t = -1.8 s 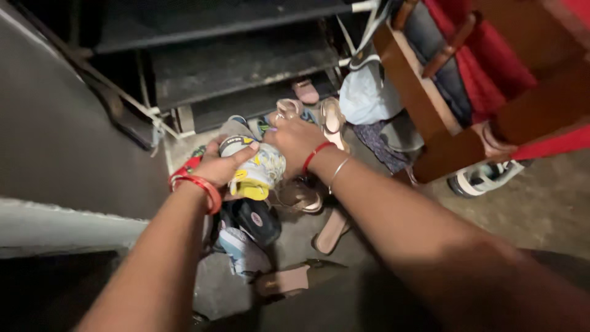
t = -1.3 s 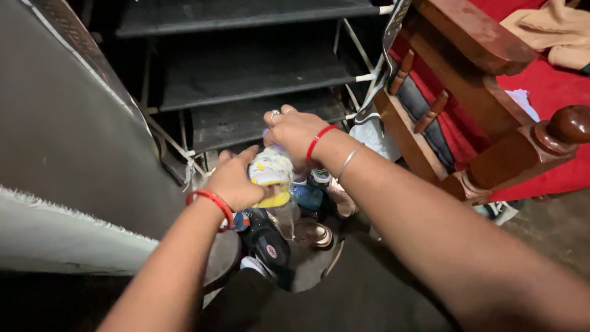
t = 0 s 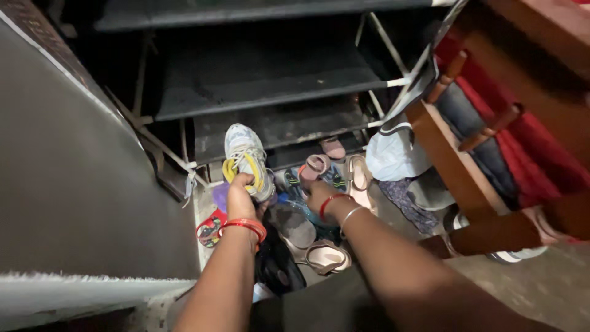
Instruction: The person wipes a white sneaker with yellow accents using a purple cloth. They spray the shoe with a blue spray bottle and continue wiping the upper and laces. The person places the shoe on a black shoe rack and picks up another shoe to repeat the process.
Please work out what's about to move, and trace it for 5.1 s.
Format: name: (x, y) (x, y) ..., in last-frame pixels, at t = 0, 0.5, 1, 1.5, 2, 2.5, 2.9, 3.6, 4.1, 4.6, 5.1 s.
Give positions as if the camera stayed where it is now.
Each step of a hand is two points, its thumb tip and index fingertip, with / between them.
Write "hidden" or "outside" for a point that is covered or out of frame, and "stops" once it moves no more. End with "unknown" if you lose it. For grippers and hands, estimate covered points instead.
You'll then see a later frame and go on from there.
white sneaker with yellow accents: (246, 163) (250, 174) (246, 178) (244, 178) (248, 166) (254, 153) (254, 150) (252, 147) (262, 149) (244, 151) (246, 147)
purple cloth: (221, 196) (225, 200) (222, 204) (218, 207) (267, 202) (216, 183) (186, 149) (182, 146) (212, 156) (285, 198) (282, 189)
blue spray bottle: (310, 215) (310, 215) (314, 221) (300, 208) (294, 183) (304, 166) (304, 157) (294, 161) (337, 149) (287, 172) (307, 149)
left hand: (250, 174)/(257, 167) (252, 180)/(259, 180) (246, 180)/(254, 180) (242, 179)/(251, 177) (240, 174)/(255, 168) (252, 168)/(262, 163) (261, 185)/(221, 156) (262, 177)/(218, 147) (257, 177)/(235, 152) (230, 141)/(257, 143) (230, 161)/(254, 150)
right hand: (309, 196)/(303, 186) (297, 234)/(294, 199) (296, 232)/(296, 218) (282, 208)/(277, 184) (284, 188)/(280, 181) (281, 165)/(283, 157) (300, 164)/(295, 157) (286, 166)/(283, 160) (312, 139)/(312, 131) (287, 178)/(278, 167) (305, 150)/(299, 143)

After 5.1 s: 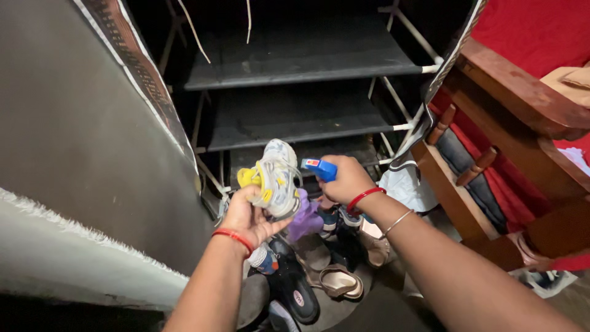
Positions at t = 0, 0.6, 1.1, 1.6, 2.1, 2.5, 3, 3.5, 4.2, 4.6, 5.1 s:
white sneaker with yellow accents: (275, 179) (276, 177) (271, 185) (279, 192) (283, 197) (279, 185) (263, 183) (272, 185) (263, 175) (245, 160) (282, 173)
purple cloth: (303, 219) (235, 191) (227, 187) (283, 239) (291, 241) (297, 220) (315, 202) (303, 206) (292, 175) (278, 176) (314, 173)
blue spray bottle: (330, 183) (349, 178) (374, 172) (338, 201) (322, 219) (360, 262) stops
left hand: (261, 190)/(280, 182) (268, 203)/(268, 193) (264, 214)/(246, 188) (274, 207)/(282, 202) (282, 208)/(290, 202) (271, 201)/(288, 193) (262, 197)/(273, 189) (264, 185)/(284, 179) (251, 169)/(276, 166) (232, 160)/(259, 147) (265, 171)/(292, 169)
right hand: (325, 185)/(321, 179) (322, 180)/(320, 171) (318, 180)/(314, 176) (306, 214)/(309, 202) (321, 229)/(314, 219) (296, 231)/(289, 203) (313, 185)/(324, 160) (290, 191)/(293, 162) (284, 177)/(276, 154) (277, 203)/(266, 179) (316, 160)/(312, 145)

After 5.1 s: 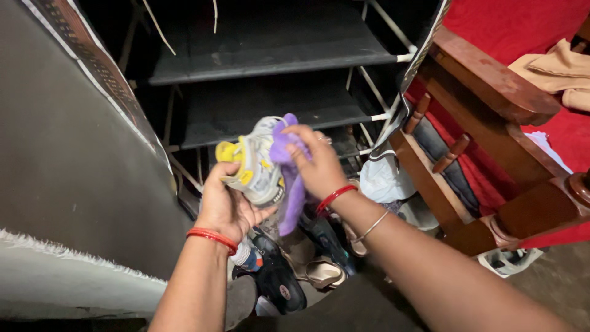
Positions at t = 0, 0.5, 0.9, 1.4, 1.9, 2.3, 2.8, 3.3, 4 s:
white sneaker with yellow accents: (255, 163) (279, 196) (277, 170) (271, 167) (235, 163) (254, 161) (268, 144) (279, 174) (245, 156)
purple cloth: (289, 161) (278, 157) (323, 154) (312, 150) (269, 177) (288, 155) (305, 146) (314, 208) (271, 144)
left hand: (236, 162)/(267, 159) (286, 211)/(271, 183) (277, 201)/(254, 153) (268, 191)/(250, 155) (216, 158)/(242, 154) (236, 153)/(264, 161) (220, 147)/(263, 169) (264, 193)/(264, 185) (243, 166)/(247, 170)
right hand: (290, 148)/(286, 133) (271, 181)/(272, 159) (313, 145)/(322, 128) (303, 145)/(309, 127) (264, 181)/(258, 158) (280, 158)/(281, 136) (273, 163)/(292, 125) (296, 158)/(289, 144) (272, 179)/(258, 161)

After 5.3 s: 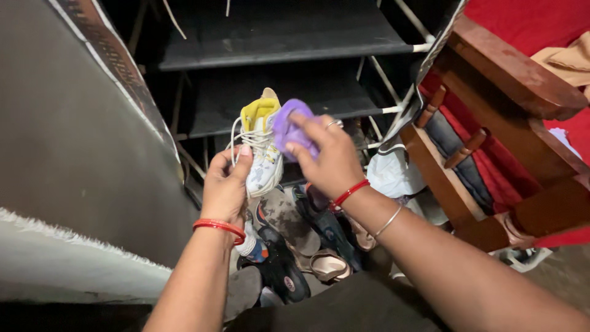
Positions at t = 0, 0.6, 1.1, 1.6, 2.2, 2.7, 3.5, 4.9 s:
white sneaker with yellow accents: (261, 145) (261, 146) (260, 147) (257, 146) (259, 147) (245, 139) (268, 154) (271, 158)
purple cloth: (294, 128) (308, 130) (297, 127) (288, 137) (289, 136) (278, 137) (301, 130) (307, 137)
left hand: (246, 151)/(247, 151) (239, 148)/(254, 150) (241, 148)/(257, 149) (240, 150)/(253, 151) (243, 153)/(256, 151) (238, 146)/(253, 150) (250, 154)/(267, 159) (253, 159)/(268, 162)
right hand: (288, 146)/(290, 116) (306, 141)/(302, 118) (302, 148)/(286, 121) (298, 163)/(278, 140) (304, 161)/(279, 144) (300, 169)/(272, 155) (311, 152)/(293, 131) (316, 150)/(301, 133)

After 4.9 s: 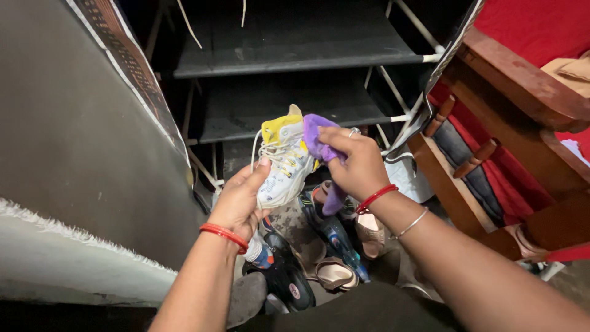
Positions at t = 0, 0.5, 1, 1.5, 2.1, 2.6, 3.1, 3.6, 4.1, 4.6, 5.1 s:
white sneaker with yellow accents: (283, 160) (283, 162) (269, 157) (268, 154) (268, 152) (279, 156) (272, 157) (284, 182) (291, 210) (282, 183) (264, 163)
purple cloth: (321, 140) (314, 137) (284, 151) (296, 146) (300, 146) (314, 143) (295, 144) (310, 161) (321, 185) (314, 171) (287, 182)
left hand: (265, 161)/(280, 164) (268, 159)/(281, 164) (263, 159)/(270, 161) (260, 154)/(273, 159) (253, 156)/(268, 158) (264, 156)/(277, 159) (265, 161)/(273, 160) (286, 173)/(286, 170) (250, 175)/(244, 166) (255, 156)/(290, 161) (243, 151)/(244, 157)
right hand: (329, 154)/(315, 136) (323, 158)/(308, 140) (300, 184)/(276, 165) (302, 175)/(285, 156) (311, 169)/(293, 149) (323, 160)/(307, 141) (306, 176)/(287, 154) (305, 179)/(306, 139) (315, 199)/(306, 182) (303, 175)/(297, 141) (283, 183)/(277, 160)

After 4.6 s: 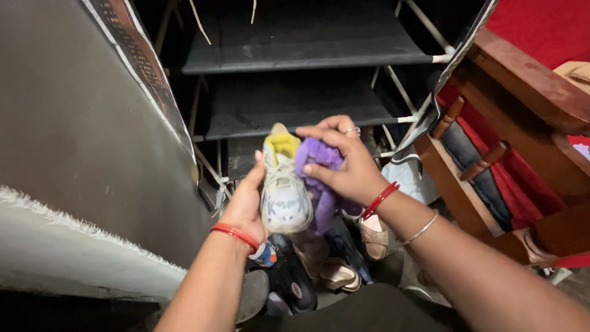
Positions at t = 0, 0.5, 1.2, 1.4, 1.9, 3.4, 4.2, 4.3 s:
white sneaker with yellow accents: (285, 183) (267, 162) (264, 163) (242, 160) (245, 159) (265, 160) (242, 157) (247, 159)
purple cloth: (318, 171) (291, 181) (290, 188) (282, 192) (282, 191) (289, 181) (278, 191) (285, 191)
left hand: (259, 155)/(293, 160) (247, 149)/(247, 156) (237, 151)/(237, 157) (213, 152)/(222, 158) (216, 152)/(227, 154) (238, 153)/(240, 156) (212, 152)/(227, 149) (218, 153)/(229, 151)
right hand: (307, 174)/(302, 140) (287, 182)/(281, 159) (288, 191)/(282, 175) (289, 200)/(279, 186) (287, 202)/(276, 189) (287, 185)/(283, 169) (287, 204)/(273, 190) (293, 198)/(280, 183)

